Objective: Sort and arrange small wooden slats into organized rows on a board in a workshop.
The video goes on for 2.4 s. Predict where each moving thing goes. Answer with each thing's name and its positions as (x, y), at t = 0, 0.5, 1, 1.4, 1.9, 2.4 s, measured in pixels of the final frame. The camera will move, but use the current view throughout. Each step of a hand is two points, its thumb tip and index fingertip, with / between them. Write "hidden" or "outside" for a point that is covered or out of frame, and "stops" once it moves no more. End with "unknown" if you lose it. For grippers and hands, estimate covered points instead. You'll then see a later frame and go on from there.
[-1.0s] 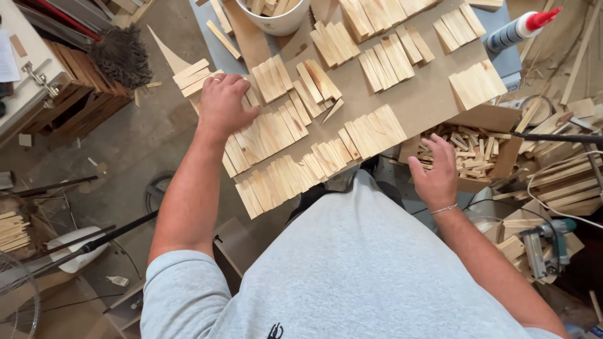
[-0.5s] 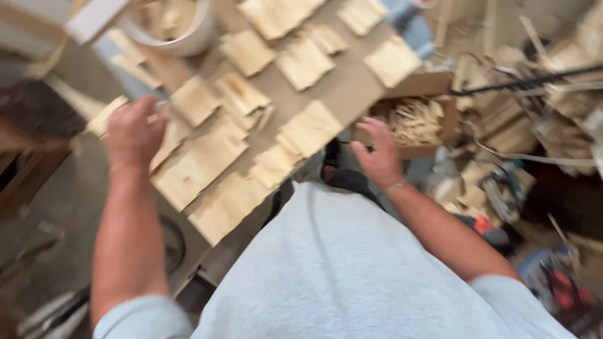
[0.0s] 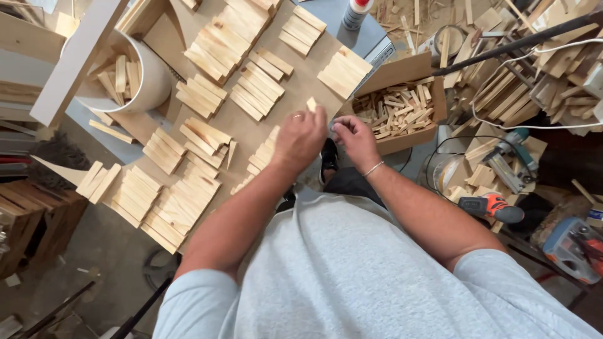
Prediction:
small pale wooden slat: (313, 106) (325, 96) (331, 89) (322, 89) (297, 96) (129, 178)
left hand: (322, 124)/(315, 112) (331, 115)/(327, 101) (343, 106)/(331, 92) (336, 104)/(325, 99) (305, 118)/(306, 109) (151, 185)/(145, 192)
right hand: (336, 126)/(334, 121) (343, 115)/(340, 114) (373, 81)/(373, 75) (363, 102)/(363, 97) (367, 113)/(367, 108) (376, 159)/(381, 156)

